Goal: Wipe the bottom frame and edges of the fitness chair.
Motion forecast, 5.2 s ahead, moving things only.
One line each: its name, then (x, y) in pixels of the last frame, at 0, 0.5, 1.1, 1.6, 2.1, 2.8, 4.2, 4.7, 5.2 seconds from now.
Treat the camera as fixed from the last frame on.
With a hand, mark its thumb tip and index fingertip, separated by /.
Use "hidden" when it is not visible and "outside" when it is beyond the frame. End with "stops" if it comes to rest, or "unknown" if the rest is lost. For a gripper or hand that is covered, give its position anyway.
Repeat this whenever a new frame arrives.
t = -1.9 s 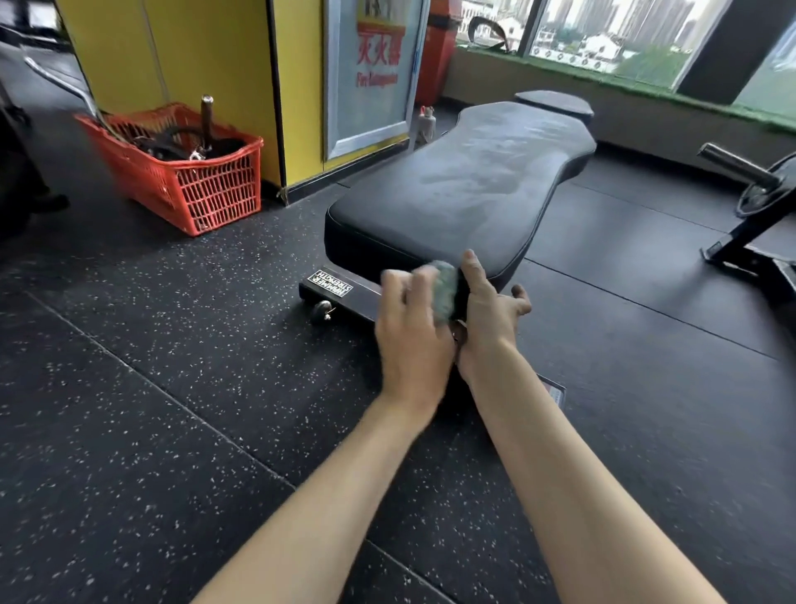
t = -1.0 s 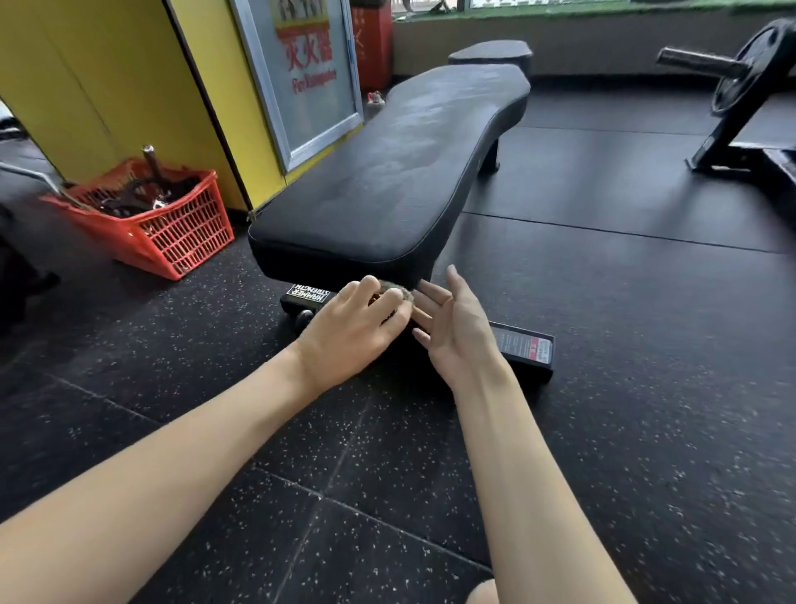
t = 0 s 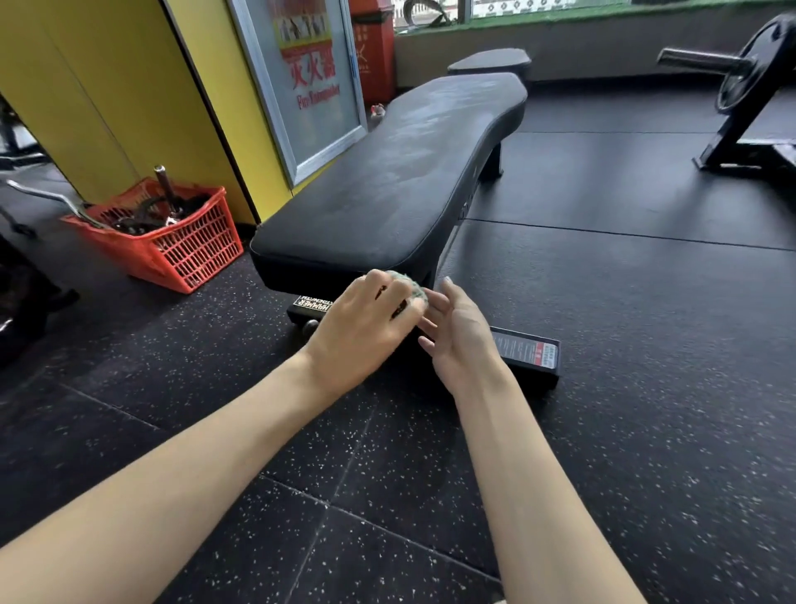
small green cleaning cloth: (405, 285) (420, 263) (313, 262) (266, 283) (283, 280) (246, 268) (264, 231) (264, 223) (280, 212)
left hand: (394, 293)/(408, 291) (395, 279)/(417, 246) (303, 282)/(298, 255) (270, 300)/(262, 284) (275, 302)/(274, 275) (247, 297)/(241, 259) (253, 251)/(268, 224) (253, 242)/(268, 215) (271, 229)/(282, 203)
right hand: (438, 280)/(411, 287) (438, 269)/(413, 273) (381, 278)/(406, 230) (338, 273)/(341, 245) (331, 278)/(337, 243) (344, 291)/(344, 244) (282, 268)/(307, 206) (274, 262)/(300, 214) (265, 223)/(297, 182)

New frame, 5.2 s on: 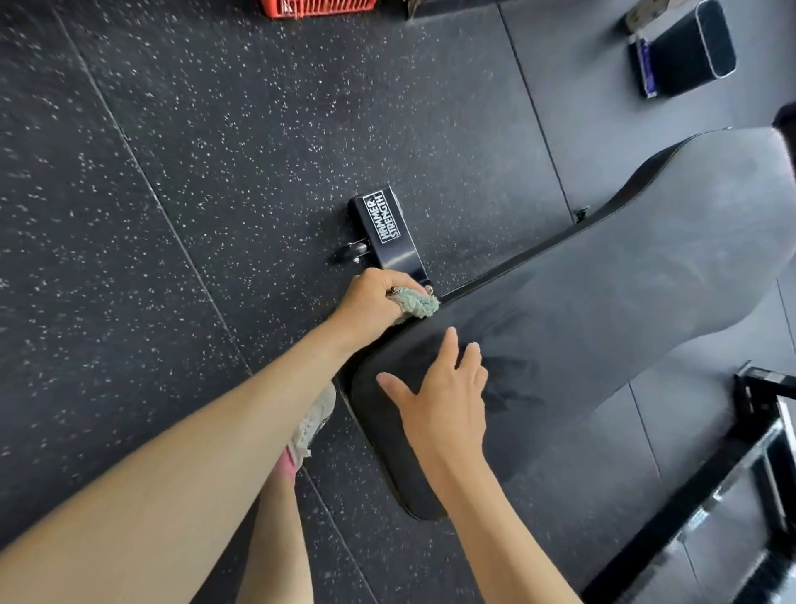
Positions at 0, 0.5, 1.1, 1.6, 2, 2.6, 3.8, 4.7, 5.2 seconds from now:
small green cleaning cloth: (415, 303) (426, 295) (426, 298) (459, 275) (467, 277) (513, 240) (543, 231) (621, 278) (566, 336)
left hand: (392, 309)/(427, 296) (401, 303)/(435, 288) (407, 301)/(440, 296) (446, 284)/(481, 273) (449, 286)/(481, 277) (500, 243)/(528, 243) (529, 231)/(554, 233) (610, 263)/(620, 270) (563, 317)/(568, 327)
right hand: (386, 366)/(458, 315) (471, 287)/(537, 247) (476, 292)/(556, 246) (479, 290)/(559, 241) (481, 295)/(570, 246) (477, 289)/(568, 240) (481, 284)/(568, 245) (534, 331)/(567, 335) (499, 358)/(528, 349)

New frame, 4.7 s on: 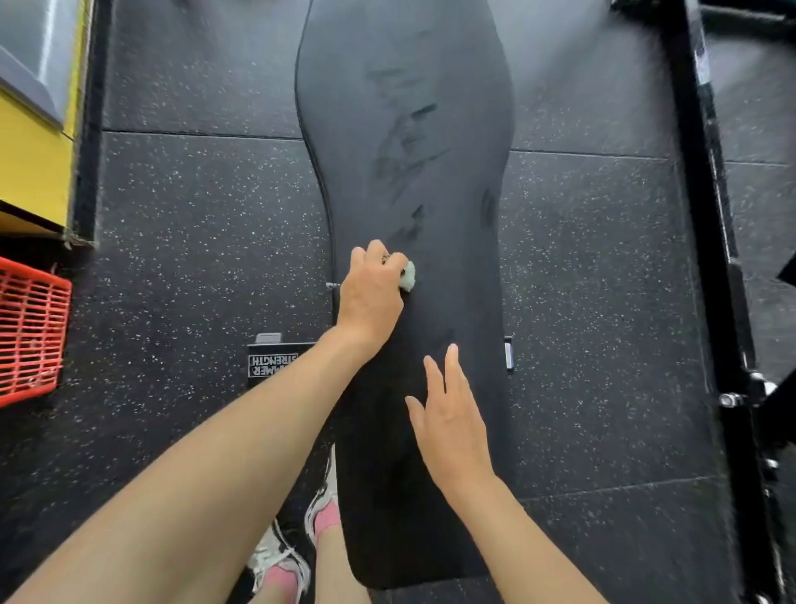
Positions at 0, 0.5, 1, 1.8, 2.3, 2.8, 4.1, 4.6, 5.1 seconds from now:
small green cleaning cloth: (405, 275) (428, 371) (420, 276) (388, 369) (370, 493) (343, 372) (334, 401) (339, 476) (336, 432)
left hand: (385, 284)/(399, 269) (410, 364)/(422, 362) (397, 273)/(408, 269) (358, 363)/(374, 358) (336, 473)/(363, 478) (325, 371)/(342, 358) (325, 403)/(334, 396) (329, 460)/(341, 465) (329, 430)/(333, 433)
right hand: (407, 403)/(430, 361) (415, 440)/(422, 406) (380, 450)/(407, 420) (332, 543)/(369, 513) (342, 540)/(383, 515) (335, 457)/(359, 450) (364, 497)/(376, 511) (345, 508)/(379, 579) (344, 507)/(370, 573)

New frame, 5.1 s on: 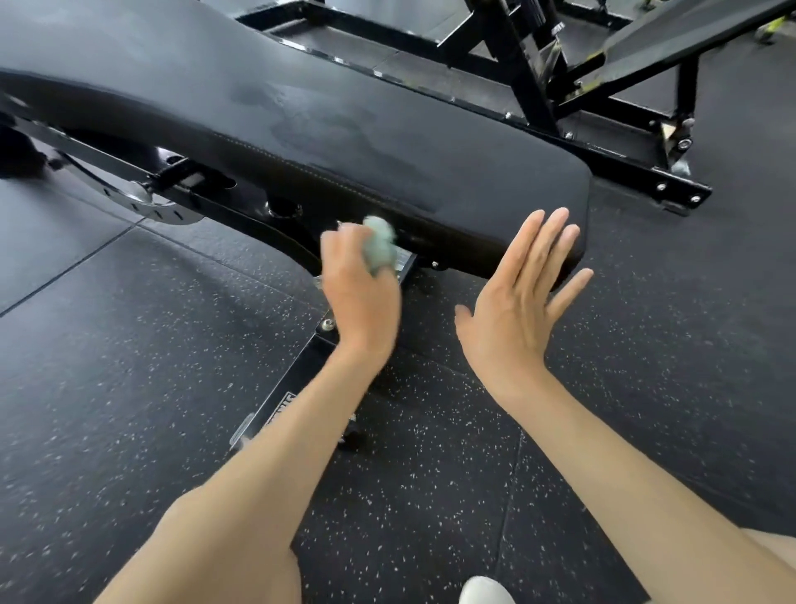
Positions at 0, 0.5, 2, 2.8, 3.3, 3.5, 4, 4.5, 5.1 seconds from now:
small green cleaning cloth: (378, 244) (392, 242) (373, 240) (349, 243) (297, 220) (381, 252) (346, 212) (481, 263) (419, 239)
left hand: (373, 262)/(377, 247) (375, 262)/(378, 240) (363, 253)/(364, 238) (341, 262)/(346, 245) (300, 245)/(295, 223) (362, 266)/(363, 251) (347, 237)/(334, 207) (466, 293)/(475, 251) (404, 258)/(407, 232)
right hand: (473, 302)/(546, 215) (472, 293)/(528, 208) (463, 296)/(520, 208) (445, 301)/(496, 208) (445, 302)/(494, 208) (444, 300)/(495, 209) (476, 302)/(541, 217) (520, 332)/(584, 244) (476, 305)/(476, 221)

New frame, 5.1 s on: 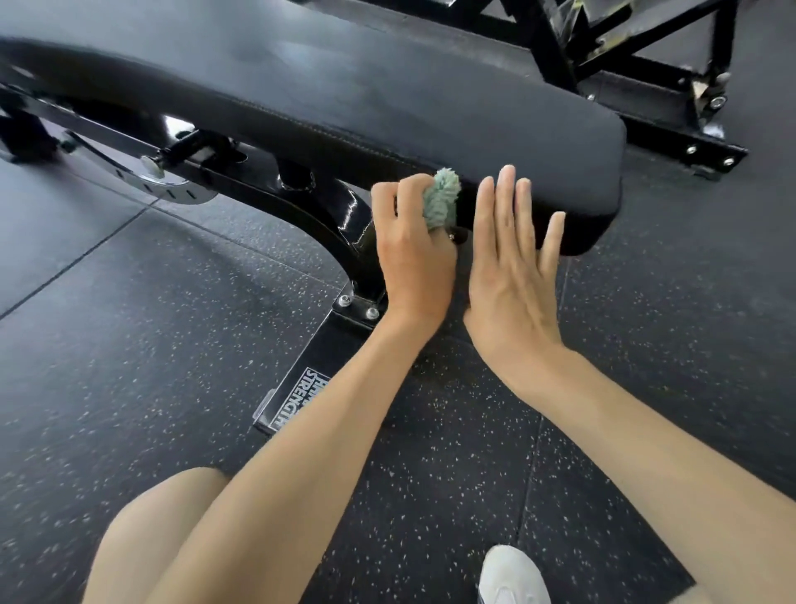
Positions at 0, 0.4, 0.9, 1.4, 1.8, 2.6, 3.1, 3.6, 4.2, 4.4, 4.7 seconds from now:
small green cleaning cloth: (440, 199) (411, 212) (360, 190) (383, 194) (368, 182) (287, 150) (186, 112) (215, 121) (141, 92) (216, 119) (206, 115)
left hand: (424, 220)/(428, 192) (402, 229)/(396, 209) (348, 204)/(346, 184) (378, 213)/(374, 189) (359, 204)/(354, 176) (277, 167)/(270, 135) (181, 129)/(169, 98) (212, 145)/(201, 114) (137, 117)/(126, 88) (202, 150)/(199, 112) (197, 144)/(196, 118)
right hand: (502, 268)/(502, 174) (487, 268)/(490, 171) (466, 253)/(463, 155) (443, 234)/(447, 147) (416, 217)/(416, 120) (323, 163)/(298, 76) (280, 143)/(255, 66) (289, 156)/(268, 81) (261, 139)/(235, 47) (255, 143)/(224, 42) (267, 142)/(259, 88)

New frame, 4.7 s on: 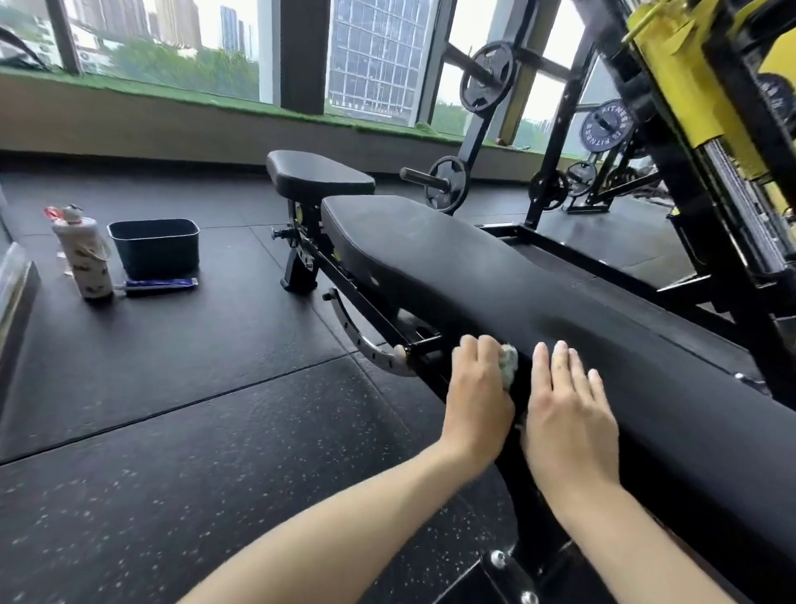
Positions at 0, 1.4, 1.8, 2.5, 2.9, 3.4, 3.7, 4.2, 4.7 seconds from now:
small green cleaning cloth: (506, 364) (425, 310) (391, 290) (385, 284) (372, 280) (375, 272) (359, 265) (345, 249) (360, 219)
left hand: (484, 379)/(498, 363) (419, 319)/(417, 301) (380, 302)/(383, 287) (378, 299)/(378, 281) (373, 295)/(369, 280) (376, 276)/(374, 262) (363, 273)/(359, 250) (342, 257)/(346, 241) (346, 234)/(356, 213)
right hand: (551, 405)/(561, 360) (446, 337)/(458, 276) (442, 344)/(455, 275) (446, 350)/(456, 294) (448, 393)/(446, 326) (432, 304)/(418, 273) (392, 259)/(391, 248) (380, 242)/(386, 241) (372, 249)/(405, 222)

